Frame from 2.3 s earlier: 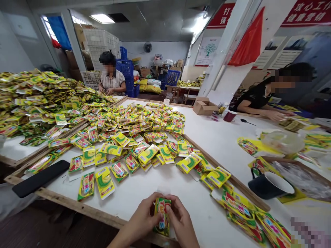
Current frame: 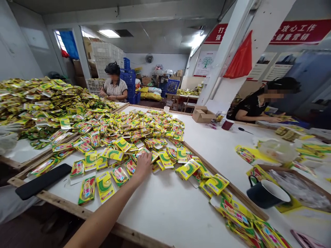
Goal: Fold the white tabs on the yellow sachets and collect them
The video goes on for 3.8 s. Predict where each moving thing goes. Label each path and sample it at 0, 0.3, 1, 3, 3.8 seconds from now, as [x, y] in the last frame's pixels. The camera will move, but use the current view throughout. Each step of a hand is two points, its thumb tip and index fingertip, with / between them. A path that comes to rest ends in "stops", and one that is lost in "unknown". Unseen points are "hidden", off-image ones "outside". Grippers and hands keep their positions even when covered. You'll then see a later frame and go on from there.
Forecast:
yellow sachet with white tab: [145, 156] [156, 193] [159, 219] hidden hidden
yellow sachet with white tab: [166, 160] [166, 160] [166, 160] [166, 191] [163, 222]
left hand: [154, 162]/[154, 153] [152, 186]/[149, 179] [159, 206]/[160, 199] [165, 180]/[169, 183] [162, 219]/[166, 211]

